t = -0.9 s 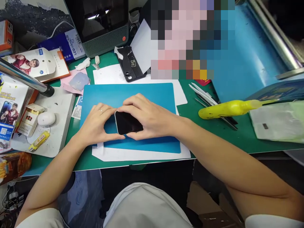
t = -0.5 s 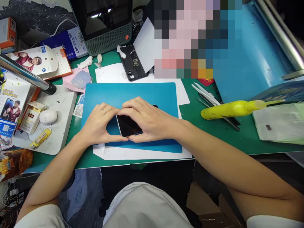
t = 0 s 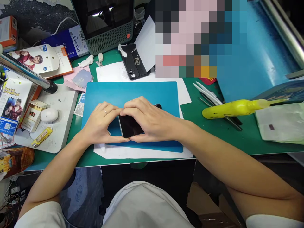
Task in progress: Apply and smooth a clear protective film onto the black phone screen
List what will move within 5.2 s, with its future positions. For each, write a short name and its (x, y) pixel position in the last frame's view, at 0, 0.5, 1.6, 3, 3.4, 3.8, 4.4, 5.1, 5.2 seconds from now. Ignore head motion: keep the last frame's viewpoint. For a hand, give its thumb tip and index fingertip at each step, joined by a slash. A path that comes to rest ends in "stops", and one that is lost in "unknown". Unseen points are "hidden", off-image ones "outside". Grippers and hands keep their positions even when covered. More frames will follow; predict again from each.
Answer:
clear screen protector with black rim: (140, 121) (141, 121) (142, 120) (142, 119) (142, 119) (141, 118) (171, 89) (141, 94) (139, 94)
left hand: (130, 139)/(126, 115) (131, 141)/(127, 116) (128, 141)/(128, 112) (127, 137)/(124, 111) (127, 135)/(124, 111) (126, 135)/(125, 108) (123, 135)/(117, 116) (122, 141)/(117, 122) (122, 141)/(117, 122)
right hand: (127, 135)/(118, 117) (126, 135)/(119, 117) (125, 136)/(117, 115) (124, 134)/(114, 107) (124, 135)/(115, 107) (125, 137)/(115, 106) (159, 103)/(159, 50) (134, 101)/(147, 51) (135, 103)/(145, 56)

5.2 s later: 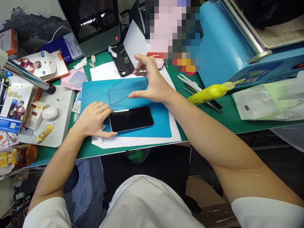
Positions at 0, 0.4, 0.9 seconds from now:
clear screen protector with black rim: (128, 89) (124, 94) (125, 94)
right hand: (126, 98)/(131, 55) (132, 103)/(128, 77) (143, 126)/(130, 105)

